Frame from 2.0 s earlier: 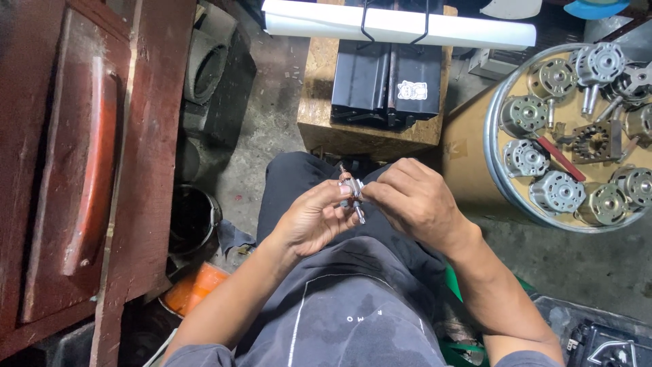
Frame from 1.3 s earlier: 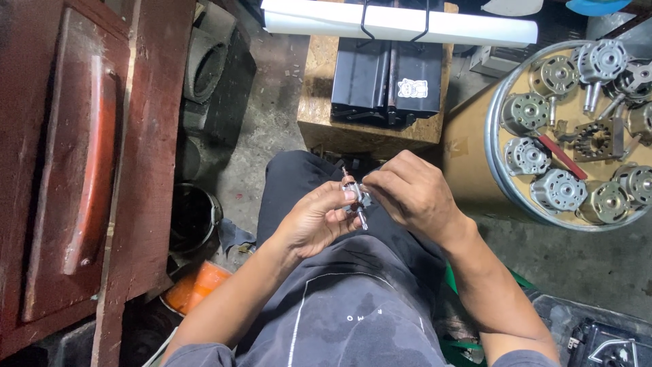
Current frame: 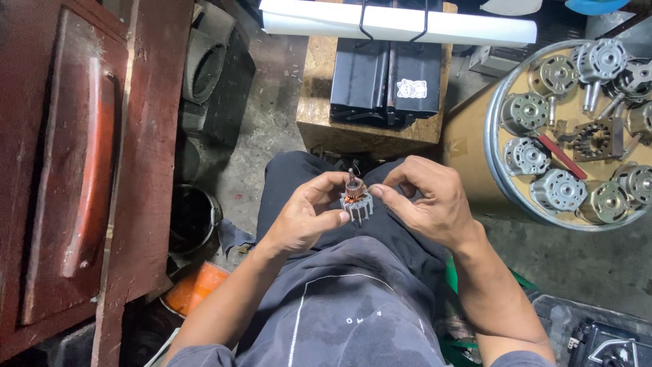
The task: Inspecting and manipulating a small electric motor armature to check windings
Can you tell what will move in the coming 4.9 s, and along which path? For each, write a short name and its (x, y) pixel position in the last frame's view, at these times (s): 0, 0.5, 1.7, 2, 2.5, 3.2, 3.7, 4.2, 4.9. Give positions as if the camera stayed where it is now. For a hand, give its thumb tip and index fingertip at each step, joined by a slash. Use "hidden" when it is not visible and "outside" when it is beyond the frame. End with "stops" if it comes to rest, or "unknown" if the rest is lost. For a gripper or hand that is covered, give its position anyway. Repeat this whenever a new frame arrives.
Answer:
small motor armature with copper windings: (357, 201) (352, 204) (340, 184) (343, 181) (347, 184) (347, 194) (348, 196) (350, 198) (353, 199)
left hand: (351, 217)/(355, 183) (344, 220)/(354, 188) (328, 196)/(345, 166) (331, 191)/(350, 170) (333, 187)/(345, 176) (345, 188)/(348, 188) (346, 190)/(348, 190) (349, 197)/(347, 191) (350, 211)/(352, 179)
right hand: (375, 186)/(385, 191) (380, 183)/(391, 189) (374, 195)/(371, 192) (371, 200)/(363, 198) (368, 195)/(357, 197) (363, 184)/(364, 183) (365, 180)/(366, 177) (363, 179)/(365, 177) (366, 180)/(373, 180)

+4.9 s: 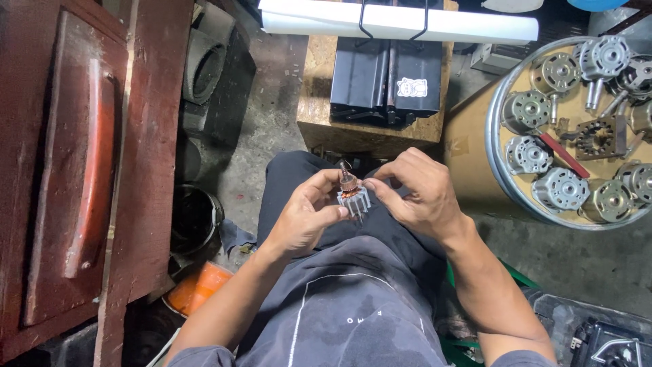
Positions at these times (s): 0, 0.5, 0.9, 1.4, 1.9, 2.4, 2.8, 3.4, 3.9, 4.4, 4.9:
small motor armature with copper windings: (354, 199) (353, 204) (351, 204) (350, 203) (351, 206) (346, 200) (342, 184) (345, 182) (344, 189) (347, 192) (347, 195)
left hand: (350, 210)/(352, 178) (348, 221)/(355, 186) (346, 218)/(351, 189) (345, 218)/(350, 188) (345, 221)/(353, 193) (338, 216)/(347, 182) (329, 194)/(345, 170) (334, 192)/(352, 175) (337, 184)/(341, 182) (346, 188)/(348, 188) (349, 189)/(346, 189)
right hand: (366, 180)/(373, 180) (376, 182)/(388, 186) (375, 183)/(387, 186) (376, 185)/(386, 189) (375, 182)/(387, 188) (376, 185)/(386, 191) (372, 196)/(364, 191) (368, 199)/(359, 195) (365, 199)/(362, 198) (363, 186)/(363, 182) (367, 183)/(367, 181)

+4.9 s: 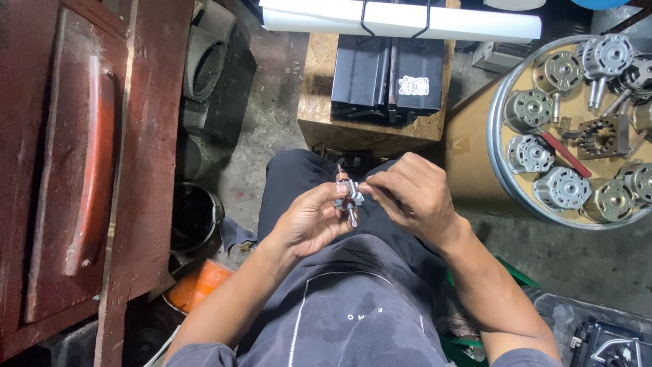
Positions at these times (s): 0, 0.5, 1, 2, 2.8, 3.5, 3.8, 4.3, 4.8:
small motor armature with copper windings: (347, 195) (348, 195) (352, 199) (354, 206) (349, 205) (342, 183) (345, 182) (346, 183) (347, 187)
left hand: (350, 189)/(347, 189) (349, 194)/(347, 190) (355, 208)/(352, 183) (346, 222)/(355, 192) (342, 219)/(351, 187) (330, 196)/(347, 171) (330, 195)/(349, 172) (333, 194)/(350, 175) (337, 184)/(341, 181)
right hand: (367, 183)/(367, 181) (364, 179)/(365, 179) (363, 179)/(369, 178) (382, 183)/(404, 188) (380, 182)/(401, 190) (372, 196)/(367, 194) (373, 196)/(367, 196) (369, 200)/(360, 198) (363, 196)/(360, 193)

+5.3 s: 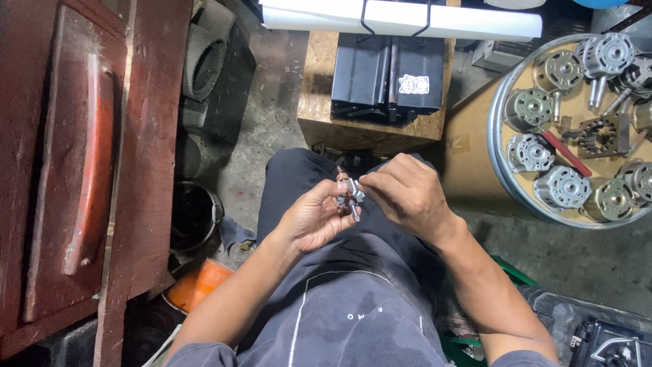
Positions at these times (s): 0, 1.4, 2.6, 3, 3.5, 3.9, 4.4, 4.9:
small motor armature with copper windings: (348, 192) (357, 201) (355, 203) (355, 203) (350, 199) (342, 180) (347, 180) (350, 187)
left hand: (346, 186)/(348, 184) (361, 214)/(358, 181) (348, 217)/(356, 187) (349, 217)/(357, 186) (339, 210)/(351, 177) (329, 190)/(346, 168) (333, 190)/(349, 168) (339, 183)/(344, 178)
right hand: (362, 184)/(364, 181) (371, 186)/(380, 187) (378, 185)/(390, 192) (380, 185)/(390, 191) (377, 186)/(380, 192) (373, 195)/(367, 193) (371, 198)/(363, 196) (368, 196)/(362, 197)

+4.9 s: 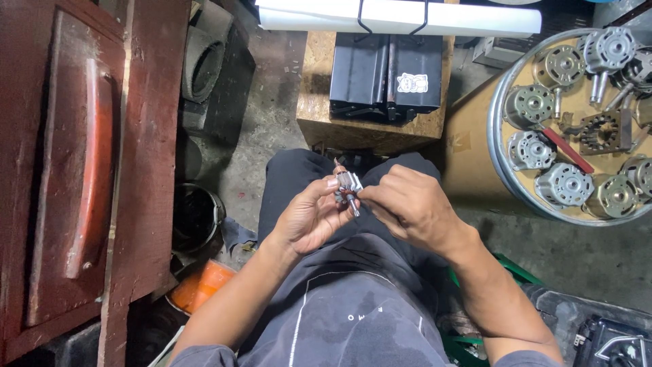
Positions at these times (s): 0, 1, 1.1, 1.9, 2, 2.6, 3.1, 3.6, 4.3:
left hand: (337, 182)/(342, 177) (348, 190)/(347, 189) (348, 190)/(348, 188) (349, 192)/(349, 190) (350, 190)/(351, 189) (349, 188)/(354, 188) (349, 190)/(351, 191) (348, 191)/(351, 192) (344, 175)/(357, 178)
right hand: (366, 195)/(360, 196) (366, 182)/(370, 178) (366, 181)/(370, 178) (364, 174)/(372, 174) (364, 177)/(373, 177) (366, 170)/(375, 171) (363, 169)/(374, 172) (366, 167)/(370, 166) (355, 165)/(381, 164)

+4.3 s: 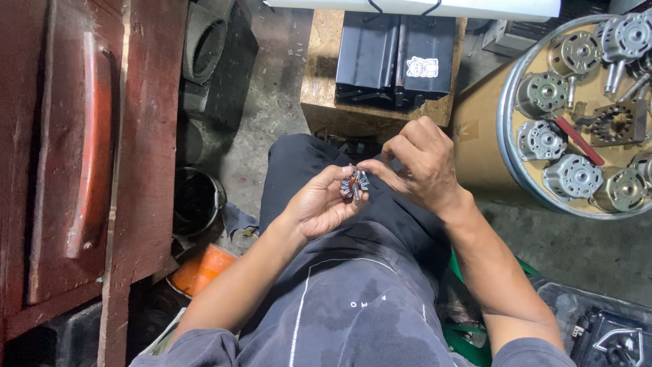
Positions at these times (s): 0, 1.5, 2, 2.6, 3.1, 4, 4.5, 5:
left hand: (350, 169)/(363, 172) (360, 187)/(358, 166) (357, 192)/(360, 164) (366, 196)/(357, 164) (362, 197)/(358, 163) (362, 189)/(357, 158) (361, 191)/(356, 157) (358, 186)/(358, 156)
right hand: (363, 159)/(390, 158) (365, 162)/(386, 164) (379, 159)/(396, 167) (374, 192)/(375, 172) (372, 190)/(375, 176) stops

